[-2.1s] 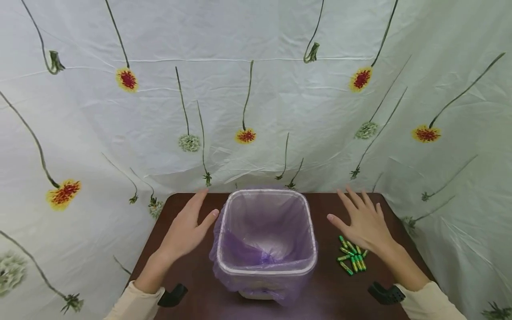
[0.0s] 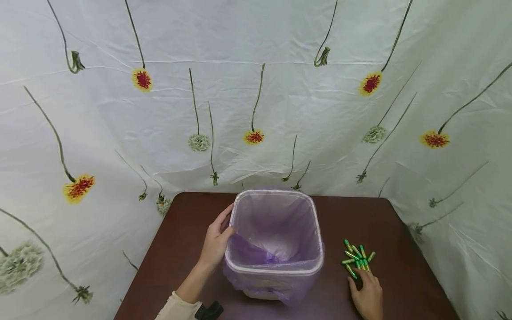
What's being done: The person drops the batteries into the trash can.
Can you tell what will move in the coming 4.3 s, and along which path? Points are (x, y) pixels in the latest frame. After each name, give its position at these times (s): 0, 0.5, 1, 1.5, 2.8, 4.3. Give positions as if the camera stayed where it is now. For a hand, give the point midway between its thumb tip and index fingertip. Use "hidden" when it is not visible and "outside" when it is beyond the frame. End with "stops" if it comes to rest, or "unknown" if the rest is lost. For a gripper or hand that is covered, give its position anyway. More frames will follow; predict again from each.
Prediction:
green and gold battery: (351, 272) (352, 272) (358, 261) (353, 235) (297, 200) hidden
right hand: (339, 273) (344, 272) (347, 260) (345, 238) (290, 202) (294, 202)

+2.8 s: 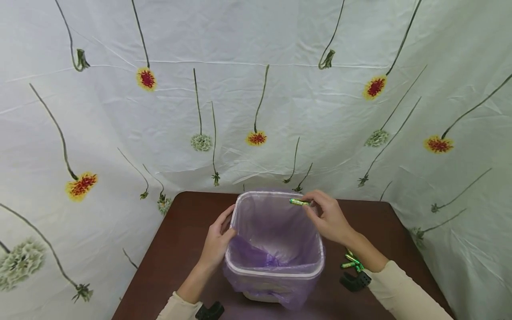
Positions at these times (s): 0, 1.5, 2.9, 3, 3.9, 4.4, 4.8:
right hand: (292, 204) (296, 204) (344, 232) (345, 235) (351, 272) stops

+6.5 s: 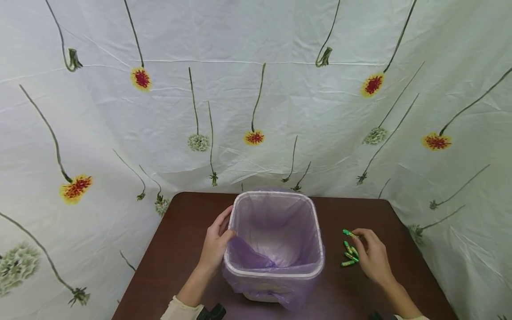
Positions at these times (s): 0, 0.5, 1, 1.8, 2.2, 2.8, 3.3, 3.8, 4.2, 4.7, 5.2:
green and gold battery: (350, 234) (334, 213) (312, 204) (267, 253) stops
right hand: (343, 236) (328, 214) (306, 205) (283, 194) (292, 197) (313, 203) (336, 214) (357, 229) (365, 239) (372, 251) (376, 263)

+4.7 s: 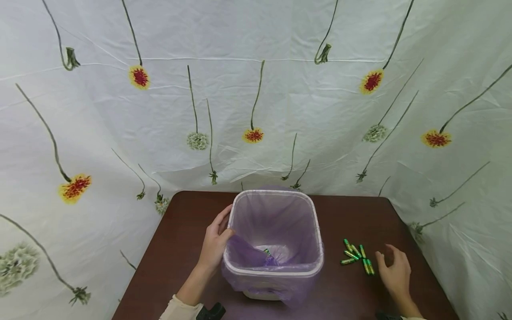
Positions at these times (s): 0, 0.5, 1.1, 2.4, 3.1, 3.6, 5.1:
green and gold battery: (382, 261) (382, 261) (384, 260) (373, 235) (361, 224) (347, 214) (280, 193)
right hand: (372, 248) (376, 261) (377, 264) (364, 237) (353, 226) (338, 215) (272, 193)

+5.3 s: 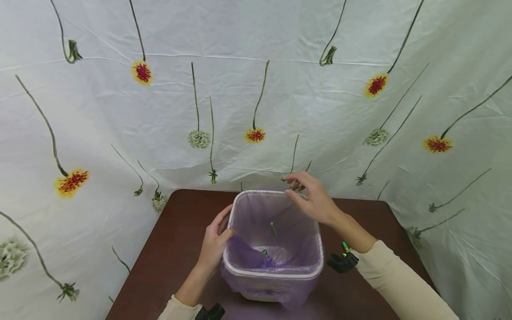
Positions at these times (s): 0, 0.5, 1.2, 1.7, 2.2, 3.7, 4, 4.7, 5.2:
green and gold battery: (368, 269) (368, 269) (368, 269) (368, 269) (368, 269) (369, 268) (372, 267) (376, 255) (363, 233)
right hand: (274, 188) (280, 189) (301, 195) (318, 200) (334, 209) (361, 269) (364, 267) (367, 255) (354, 234)

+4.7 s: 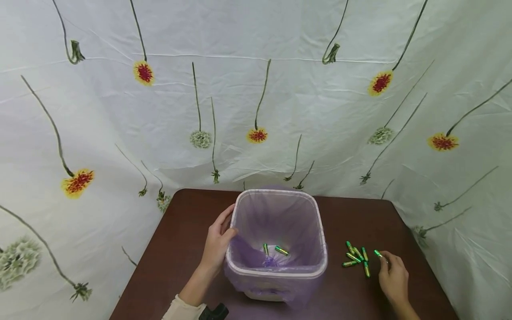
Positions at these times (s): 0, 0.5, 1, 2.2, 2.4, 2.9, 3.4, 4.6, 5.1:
green and gold battery: (380, 255) (367, 233) (351, 212) (290, 197) (287, 258) stops
right hand: (370, 254) (357, 233) (342, 212) (280, 196) (276, 190) (279, 192) (304, 194) (335, 211) (349, 224)

